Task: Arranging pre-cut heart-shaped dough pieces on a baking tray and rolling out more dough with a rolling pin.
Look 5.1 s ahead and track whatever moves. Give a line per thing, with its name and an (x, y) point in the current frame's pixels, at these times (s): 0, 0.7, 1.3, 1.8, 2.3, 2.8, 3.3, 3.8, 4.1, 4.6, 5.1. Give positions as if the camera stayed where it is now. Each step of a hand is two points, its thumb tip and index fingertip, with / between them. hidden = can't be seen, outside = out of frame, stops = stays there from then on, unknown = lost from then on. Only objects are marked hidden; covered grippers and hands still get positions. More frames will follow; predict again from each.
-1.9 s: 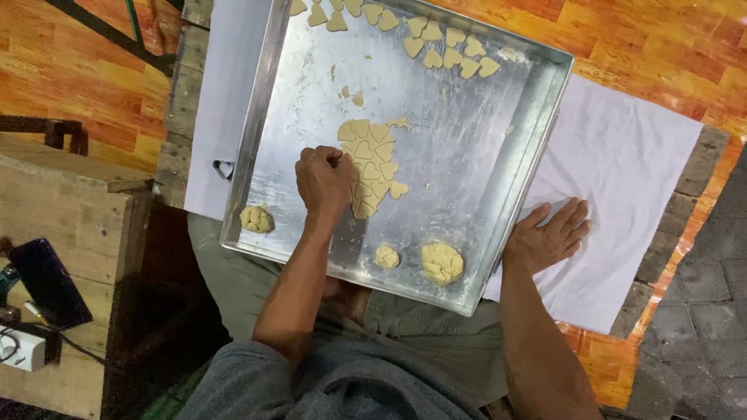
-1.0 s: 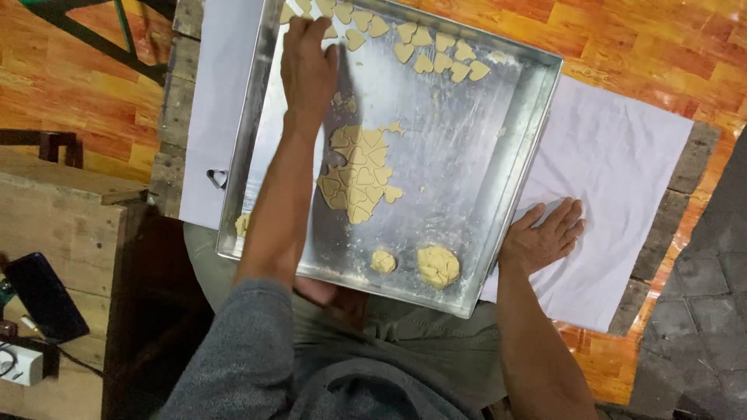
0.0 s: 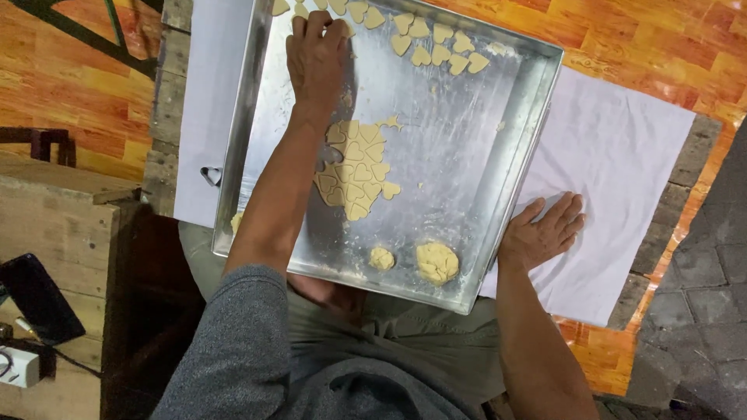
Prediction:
heart-shaped dough piece: (337, 132) (338, 131) (338, 130) (333, 133) (369, 38) (365, 36) stops
left hand: (341, 39)/(343, 28) (340, 142)/(331, 127) (344, 140)/(333, 130) (338, 136)/(335, 133) (363, 48)/(364, 40) (374, 54)/(364, 29) (371, 48)/(359, 41) (373, 78)/(367, 59) (398, 63)/(389, 38) (399, 55)/(390, 56) (399, 66)/(406, 43)

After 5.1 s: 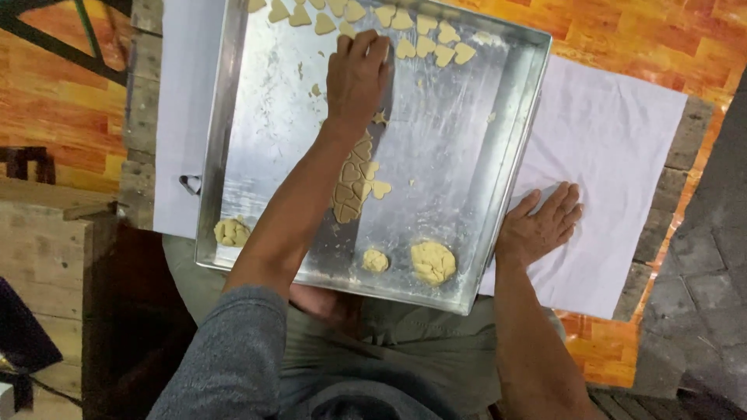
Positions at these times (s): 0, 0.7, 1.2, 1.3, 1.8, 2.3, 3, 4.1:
heart-shaped dough piece: (381, 46) (376, 47) (380, 45) (378, 43) (368, 33) stops
heart-shaped dough piece: (405, 49) (405, 49) (405, 49) (405, 49) (405, 49) (405, 49) (413, 45) (392, 37)
left hand: (382, 65)/(388, 41) (353, 57)/(344, 37) (379, 57)/(380, 30) (381, 47)/(379, 38) (362, 50)/(355, 26) (405, 59)/(397, 28) (407, 55)/(396, 41) (388, 47)/(383, 32)

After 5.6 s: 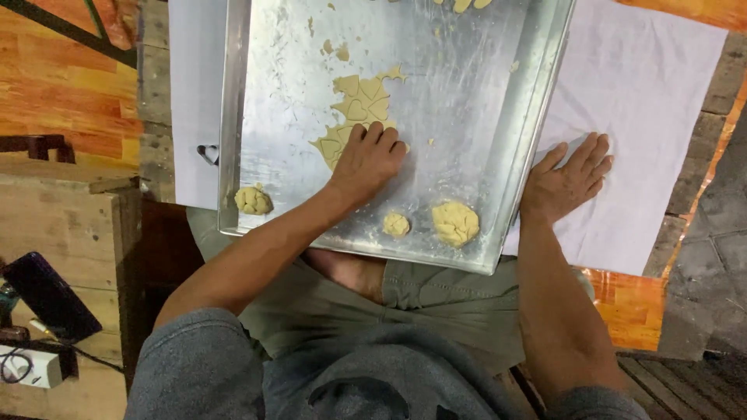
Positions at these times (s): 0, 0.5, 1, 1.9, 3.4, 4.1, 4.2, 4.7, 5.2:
heart-shaped dough piece: (403, 148) (335, 43) outside outside outside hidden hidden hidden hidden
left hand: (394, 161)/(394, 151) (323, 50)/(327, 39) (287, 0)/outside (471, 12)/(467, 11) (263, 5)/outside (325, 159)/(309, 131) (321, 157)/(310, 133) (326, 153)/(318, 146) (334, 144)/(333, 143)

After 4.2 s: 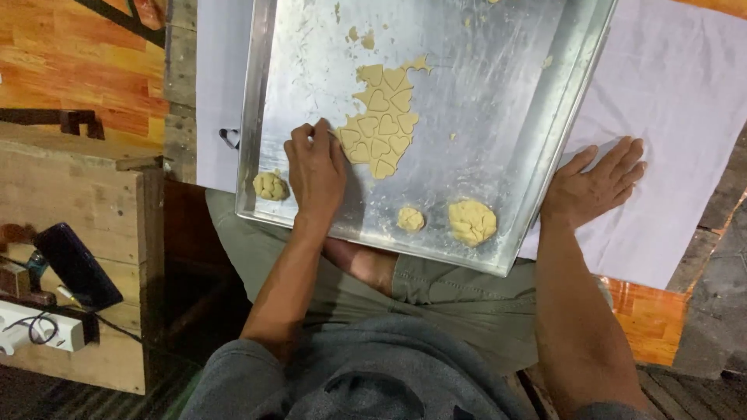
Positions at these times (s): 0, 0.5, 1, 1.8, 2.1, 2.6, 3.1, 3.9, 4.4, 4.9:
square metal baking tray: (418, 93) (418, 93) (418, 93) (418, 93) (418, 93) (405, 105) stops
left hand: (335, 145)/(326, 120) (341, 141)/(333, 134) (349, 133)/(348, 131) (376, 143)/(372, 135) (352, 158)/(348, 149) (355, 160)/(354, 140) (311, 211)/(316, 199) (310, 146)/(311, 132) (306, 136)/(307, 127) (312, 139)/(307, 123)
right hand: (593, 150)/(628, 139) (593, 150)/(628, 141) (595, 149)/(631, 139) (584, 159)/(623, 149) (617, 167)/(637, 161) (500, 243)/(523, 216) (382, 263)/(388, 248) (383, 216)/(385, 208) (364, 148)/(359, 144) (367, 160)/(365, 152)

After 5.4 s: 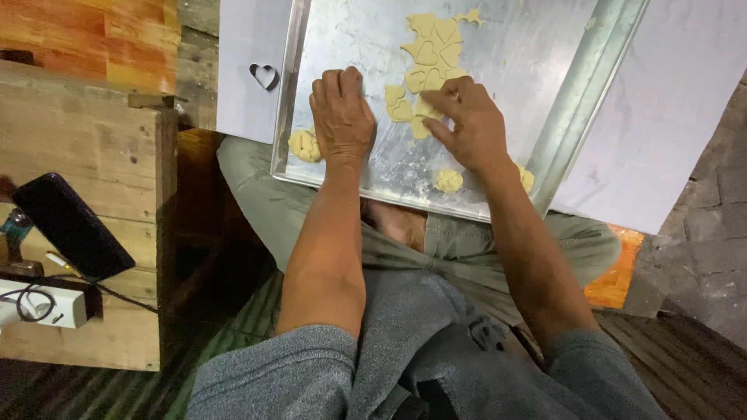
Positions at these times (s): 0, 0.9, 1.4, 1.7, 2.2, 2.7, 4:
bunch of dough trimmings: hidden hidden (417, 131) (412, 128) (416, 134) (462, 128) (479, 99)
right hand: (428, 122)/(425, 97) (416, 131)/(415, 113) (414, 135)/(417, 121) (409, 129)/(413, 118) (410, 132)/(415, 125) (467, 124)/(473, 108) (486, 96)/(487, 93)

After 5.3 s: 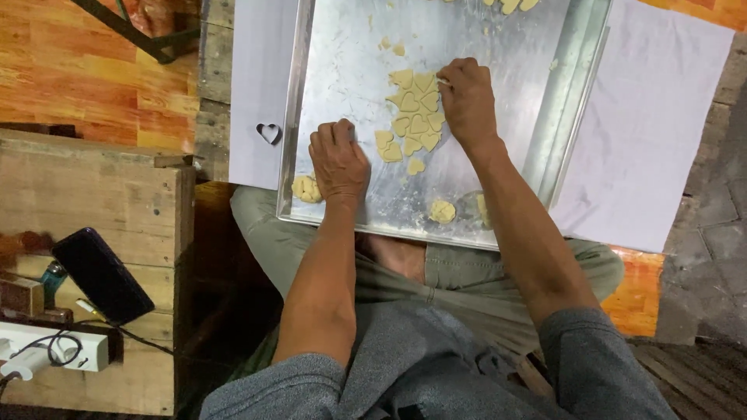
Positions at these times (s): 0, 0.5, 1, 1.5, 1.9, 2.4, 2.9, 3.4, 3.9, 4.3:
bunch of dough trimmings: (444, 81) (444, 90) (434, 96) (435, 87) (435, 79) (443, 89) (422, 86) (439, 90) (452, 92) hidden
right hand: (443, 88)/(437, 76) (435, 95)/(434, 83) (435, 87)/(435, 85) (391, 110)/(392, 89) (418, 84)/(419, 78) (445, 74)/(441, 60) (416, 88)/(419, 82) (413, 94)/(426, 82) (446, 94)/(450, 98) (420, 99)/(415, 89)

